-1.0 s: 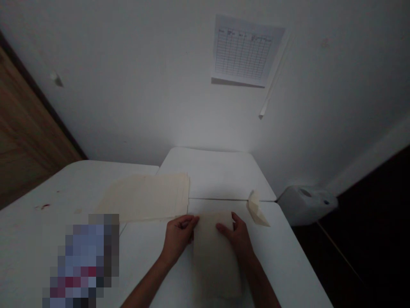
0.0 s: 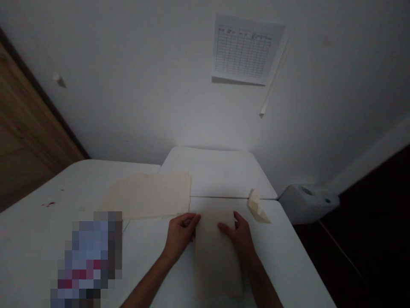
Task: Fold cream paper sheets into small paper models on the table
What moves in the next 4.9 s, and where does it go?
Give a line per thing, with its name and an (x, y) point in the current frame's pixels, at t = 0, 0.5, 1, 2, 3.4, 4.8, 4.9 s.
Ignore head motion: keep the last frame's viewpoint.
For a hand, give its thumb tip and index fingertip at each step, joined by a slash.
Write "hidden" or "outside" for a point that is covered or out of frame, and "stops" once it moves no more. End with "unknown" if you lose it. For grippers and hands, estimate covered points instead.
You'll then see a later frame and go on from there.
folded cream paper sheet: (218, 252) (218, 253) (217, 252) (218, 259) (217, 242) (217, 227) (217, 226)
left hand: (201, 216)/(201, 222) (201, 216)/(201, 222) (200, 216)/(200, 222) (201, 217)/(201, 224) (204, 223)/(203, 231) stops
right hand: (220, 223)/(224, 214) (220, 223)/(224, 215) (228, 218)/(227, 223) (232, 216)/(231, 220) (235, 213)/(233, 215) stops

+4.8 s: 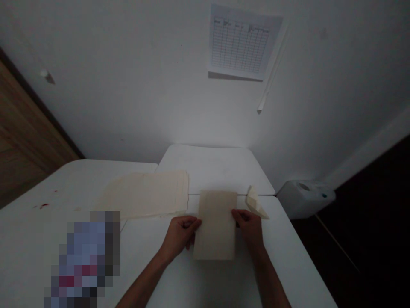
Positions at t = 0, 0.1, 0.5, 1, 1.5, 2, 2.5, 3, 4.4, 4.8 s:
folded cream paper sheet: (216, 224) (216, 223) (214, 220) (216, 215) (216, 211) (213, 208) (216, 205) (215, 204) (212, 201) (212, 206)
left hand: (202, 220)/(202, 229) (202, 219)/(201, 228) (200, 217)/(200, 225) (204, 220)/(202, 230) (201, 218)/(201, 227) (200, 216)/(200, 226) (204, 220)/(201, 232) (202, 220)/(200, 231) (200, 216)/(200, 226) (200, 217)/(199, 220)
right hand: (233, 211)/(231, 213) (233, 211)/(231, 213) (232, 213)/(229, 214) (233, 210)/(231, 212) (232, 211)/(229, 214) (230, 212)/(226, 215) (232, 211)/(229, 213) (232, 212)/(228, 214) (228, 218)/(229, 225) (227, 219)/(228, 226)

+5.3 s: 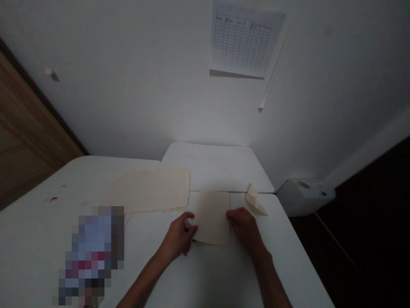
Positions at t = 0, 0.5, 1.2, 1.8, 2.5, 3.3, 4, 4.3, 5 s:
folded cream paper sheet: (211, 217) (211, 219) (209, 221) (209, 225) (209, 224) (209, 224) (211, 231) (212, 235) (214, 235)
left hand: (200, 223)/(195, 219) (193, 231)/(194, 226) (200, 270)/(209, 252) (202, 253)/(197, 238) (204, 253)/(195, 228) (203, 252)/(196, 228) (205, 262)/(198, 239) (209, 243)/(211, 234) (214, 227)/(213, 207)
right hand: (230, 216)/(226, 216) (228, 239)/(225, 226) (223, 257)/(224, 229) (223, 253)/(216, 238) (220, 257)/(207, 252) (238, 225)/(235, 216) (233, 222)/(231, 214) (230, 226)/(225, 216) (234, 227)/(224, 210)

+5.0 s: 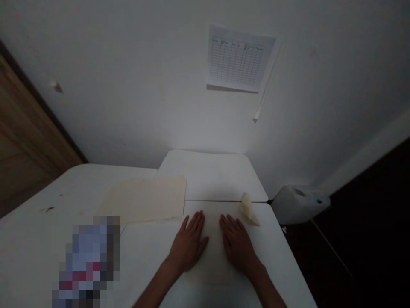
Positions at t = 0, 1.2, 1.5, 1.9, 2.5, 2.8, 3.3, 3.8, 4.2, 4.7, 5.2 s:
folded cream paper sheet: (208, 245) (208, 245) (209, 248) (212, 244) (212, 239) (212, 248) (215, 257) (215, 244) (215, 248) (217, 256) (217, 256)
left hand: (208, 238)/(208, 217) (203, 229)/(202, 215) (204, 227)/(205, 224) (205, 225)/(203, 215) (200, 231)/(196, 237) (197, 233)/(197, 236) (196, 239)/(203, 239) (196, 225)/(198, 227) (204, 231)/(204, 240) (207, 237)/(205, 248) (207, 237)/(205, 250)
right hand: (228, 238)/(219, 220) (232, 279)/(228, 248) (230, 257)/(229, 238) (226, 237)/(226, 241) (228, 234)/(229, 237) (229, 237)/(231, 240) (225, 238)/(221, 236) (222, 236)/(219, 232) (222, 239)/(219, 234) stops

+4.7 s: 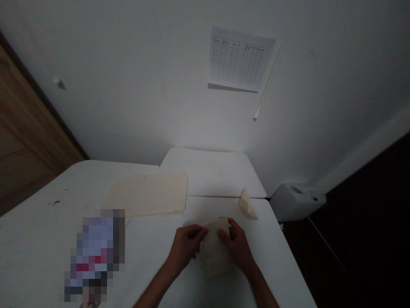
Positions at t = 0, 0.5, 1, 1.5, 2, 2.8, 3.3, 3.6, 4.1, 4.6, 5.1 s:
folded cream paper sheet: (217, 246) (217, 247) (217, 248) (216, 255) (214, 255) (213, 240) (212, 238) (212, 237) (213, 239) stops
left hand: (208, 229)/(206, 239) (208, 229)/(206, 241) (208, 226)/(207, 231) (207, 228)/(208, 235) (206, 226)/(205, 235) (202, 221)/(201, 223) (204, 225)/(205, 229) (204, 227)/(207, 226) (204, 227)/(208, 226) (204, 227)/(208, 225) (205, 241)/(208, 224)
right hand: (220, 230)/(219, 222) (219, 230)/(220, 225) (218, 230)/(220, 226) (221, 226)/(221, 227) (223, 224)/(221, 229) (222, 220)/(221, 222) (224, 221)/(219, 220) (224, 224)/(221, 222) (225, 243)/(222, 221) (224, 259)/(222, 222) (225, 269)/(221, 225)

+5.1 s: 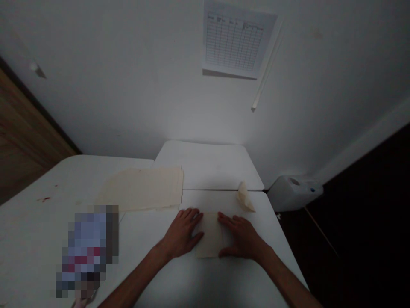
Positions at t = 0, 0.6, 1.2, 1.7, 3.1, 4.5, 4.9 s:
left hand: (201, 234)/(205, 217) (200, 256)/(207, 227) (206, 269)/(221, 255) (192, 272)/(205, 257) (207, 238)/(210, 218) (208, 238)/(210, 218) (196, 238)/(198, 218)
right hand: (222, 261)/(218, 219) (222, 260)/(218, 217) (220, 260)/(219, 215) (221, 260)/(219, 215) (217, 233)/(211, 227) (217, 258)/(215, 218) (218, 258)/(215, 218)

